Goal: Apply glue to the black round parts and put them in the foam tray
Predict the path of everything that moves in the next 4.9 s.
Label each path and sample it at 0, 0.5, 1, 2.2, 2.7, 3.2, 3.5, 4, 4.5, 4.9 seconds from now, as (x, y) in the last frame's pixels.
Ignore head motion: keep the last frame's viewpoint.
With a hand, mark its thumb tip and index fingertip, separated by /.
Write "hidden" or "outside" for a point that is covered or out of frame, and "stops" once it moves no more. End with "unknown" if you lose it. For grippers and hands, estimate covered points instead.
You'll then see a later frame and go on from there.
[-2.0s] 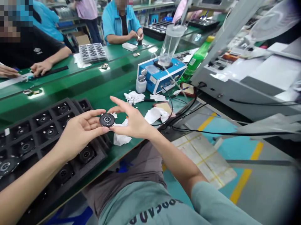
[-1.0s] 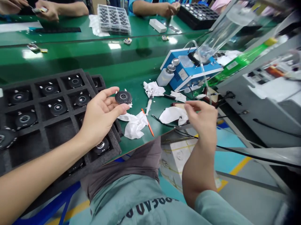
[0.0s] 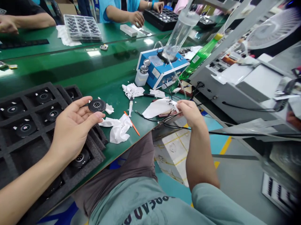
black round part: (97, 106) (98, 105) (97, 104) (98, 107) (92, 107) (92, 107) (95, 107) (109, 120) (113, 126) (113, 129)
white cloth with black stains: (160, 108) (163, 107) hidden (149, 117) (124, 120) (115, 131) (112, 132) (134, 108) (126, 110) (122, 110)
left hand: (105, 112)/(94, 98) (105, 111)/(95, 97) (105, 112)/(94, 98) (106, 115)/(95, 100) (94, 113)/(92, 100) (92, 113)/(92, 100) (96, 113)/(95, 100) (115, 135)/(108, 111) (118, 140)/(116, 117) (116, 142)/(119, 120)
right hand: (175, 106)/(174, 109) (185, 104)/(180, 109) unknown

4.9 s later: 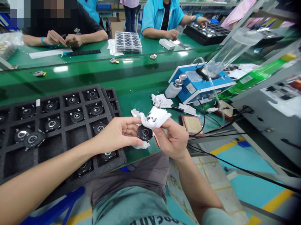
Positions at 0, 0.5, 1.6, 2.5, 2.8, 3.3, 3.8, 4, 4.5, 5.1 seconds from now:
black round part: (145, 133) (142, 131) (139, 126) (142, 128) (140, 130) (144, 132) (141, 125) (141, 125) (143, 127) (142, 129)
white cloth with black stains: (155, 117) (146, 123) (144, 118) (149, 121) (142, 124) (143, 126) (165, 117) (167, 119) (157, 114) (149, 121)
left hand: (147, 146)/(151, 126) (145, 143)/(149, 124) (145, 139)/(142, 120) (147, 141)/(143, 120) (147, 142)/(146, 123) (147, 139)/(147, 128) (144, 138)/(142, 118) (145, 138)/(141, 118) (145, 143)/(143, 121) (146, 142)/(144, 122)
right hand: (154, 128)/(150, 128) (154, 133)/(152, 137) (162, 111)/(160, 110) (158, 123)/(156, 130) (154, 126)/(151, 132) (155, 122)/(150, 125) (179, 108)/(176, 108) (179, 111)/(177, 112) (162, 115)/(159, 120) (154, 128)/(151, 125)

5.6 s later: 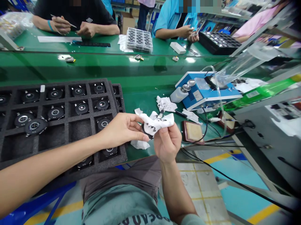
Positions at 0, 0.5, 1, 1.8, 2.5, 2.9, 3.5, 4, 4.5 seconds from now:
black round part: (148, 131) (149, 124) (147, 115) (142, 109) (133, 104) (131, 102) (135, 107) (138, 111) (137, 122)
white cloth with black stains: (158, 122) (178, 121) (201, 127) (195, 130) stops
crumpled white tissue: (140, 144) (140, 144) (140, 144) (148, 136) (144, 134) (142, 139) stops
small white wipe: (138, 112) hidden hidden hidden hidden (138, 112) (196, 84) (183, 86) (136, 119)
left hand: (151, 141)/(150, 127) (149, 137)/(150, 117) (152, 124)/(147, 108) (148, 120)/(140, 103) (140, 112)/(130, 98) (140, 111)/(129, 97) (143, 115)/(133, 100) (142, 123)/(138, 105) (143, 129)/(141, 113)
right hand: (163, 126)/(159, 124) (193, 119)/(192, 119) (212, 126)/(212, 126) (149, 138)/(150, 133) (144, 117)/(144, 123) (139, 110)/(142, 112) (195, 84)/(195, 86) (185, 85)/(185, 85) (138, 116)/(134, 119)

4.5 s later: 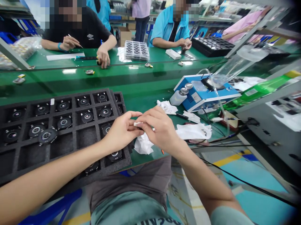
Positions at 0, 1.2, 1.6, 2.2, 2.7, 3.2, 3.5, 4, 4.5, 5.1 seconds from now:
black round part: (140, 126) (142, 123) (142, 122) (140, 118) (140, 118) (141, 119) (141, 121) (143, 124) (140, 129) (142, 127)
small white wipe: (138, 124) (143, 127) (165, 120) (183, 89) (147, 121) (147, 123) (153, 113) (148, 119) (138, 126) (141, 122)
left hand: (146, 133)/(143, 118) (145, 134)/(143, 118) (145, 132)/(142, 116) (146, 127)/(139, 112) (144, 128)/(139, 113) (144, 129)/(139, 114) (143, 130)/(140, 115) (145, 134)/(143, 119) (145, 137)/(146, 122) (145, 135)/(146, 122)
right hand: (140, 121)/(137, 124) (144, 125)/(142, 129) (167, 118)/(166, 120) (185, 89)/(184, 89) (150, 120)/(150, 123) (150, 120)/(148, 122) (154, 112)/(153, 114) (148, 117)/(147, 120) (145, 122)/(142, 124) (142, 120)/(140, 123)

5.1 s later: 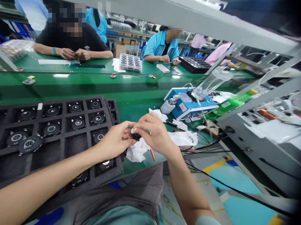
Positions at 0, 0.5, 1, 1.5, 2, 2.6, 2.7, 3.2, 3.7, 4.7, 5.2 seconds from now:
black round part: (135, 134) (136, 130) (135, 129) (136, 130) (135, 128) (135, 129) (135, 129) (137, 129) (136, 132) (137, 130) (132, 149)
small white wipe: (135, 129) (149, 129) (137, 133) (142, 134) (141, 122) (140, 134) (140, 129) (151, 129) (142, 129) (162, 130) (135, 135)
left hand: (138, 142)/(139, 130) (138, 140)/(137, 124) (139, 140)/(136, 124) (139, 140)/(136, 124) (141, 138)/(134, 124) (138, 139)/(134, 123) (138, 140)/(134, 124) (141, 140)/(136, 124) (140, 143)/(135, 127) (140, 142)/(135, 126) (138, 165)/(132, 142)
right hand: (135, 127)/(133, 130) (150, 129)/(149, 131) (140, 132)/(138, 134) (144, 133)/(143, 135) (141, 123)/(140, 126) (142, 131)/(141, 135) (142, 126)/(140, 129) (151, 128)/(151, 130) (143, 129)/(142, 132) (160, 129)/(160, 131) (138, 134)/(137, 136)

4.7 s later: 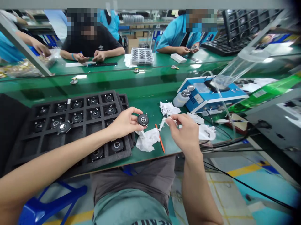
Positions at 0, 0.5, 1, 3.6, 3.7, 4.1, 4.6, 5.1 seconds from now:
black round part: (143, 119) (137, 134) (36, 160) hidden hidden hidden hidden hidden
black round part: hidden hidden hidden hidden (133, 105) (150, 116) stops
white cloth with black stains: (206, 132) (206, 132) (206, 132) (206, 132) (206, 132) (200, 127) stops
small white wipe: (167, 119) (140, 122) (160, 131) (146, 112) stops
left hand: (145, 129)/(142, 115) (142, 147)/(138, 129) (49, 171)/(35, 154) unknown
right hand: (167, 119)/(167, 121) (143, 122)/(143, 124) (158, 126)/(161, 126) (218, 137)/(215, 140) (217, 135)/(213, 139) (222, 126)/(218, 129) (216, 128)/(213, 128) (209, 133)/(210, 135)

